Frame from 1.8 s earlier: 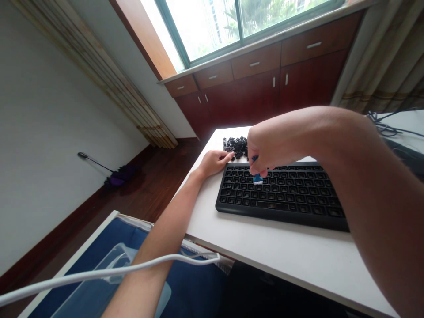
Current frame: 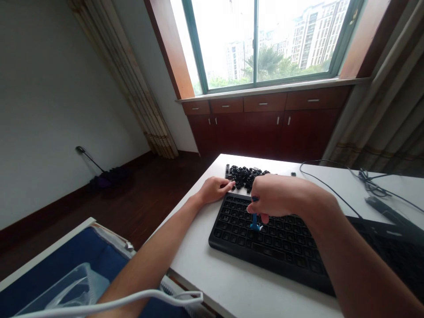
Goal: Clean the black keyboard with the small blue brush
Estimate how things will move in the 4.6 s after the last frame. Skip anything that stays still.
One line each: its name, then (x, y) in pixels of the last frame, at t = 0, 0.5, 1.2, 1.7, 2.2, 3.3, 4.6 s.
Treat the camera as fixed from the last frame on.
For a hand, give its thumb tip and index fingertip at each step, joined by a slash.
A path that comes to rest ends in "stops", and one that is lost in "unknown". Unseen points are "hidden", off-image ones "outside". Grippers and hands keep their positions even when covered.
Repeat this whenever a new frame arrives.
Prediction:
small blue cleaning brush: (255, 215) (255, 203) (256, 216) (250, 209) (243, 210) (278, 251) (278, 253)
right hand: (254, 212)/(265, 220) (254, 193)/(258, 194) (252, 203)/(263, 212) (249, 205)/(252, 217) (242, 203)/(248, 219) (294, 269)/(281, 256) (285, 273)/(274, 254)

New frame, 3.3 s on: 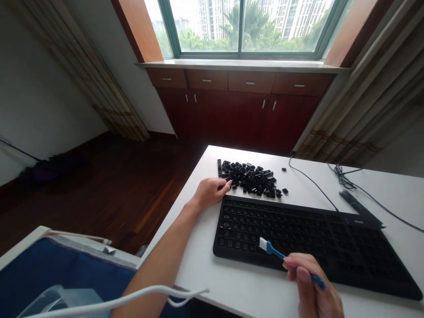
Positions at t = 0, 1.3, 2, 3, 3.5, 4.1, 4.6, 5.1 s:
right hand: (302, 275)/(290, 266) (292, 276)/(283, 262) (294, 271)/(285, 259) (298, 276)/(290, 255) (292, 277)/(283, 257) (294, 274)/(285, 260) (290, 272)/(280, 255) (289, 271)/(278, 256)

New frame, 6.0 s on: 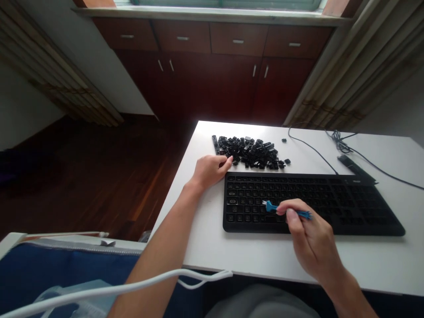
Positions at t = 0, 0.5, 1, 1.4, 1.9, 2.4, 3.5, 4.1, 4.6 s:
small blue cleaning brush: (285, 210) (264, 194) (275, 188) (284, 182) (283, 187) (294, 193) (304, 187) (301, 190) (288, 190)
right hand: (289, 217)/(279, 212) (270, 192)/(265, 192) unknown

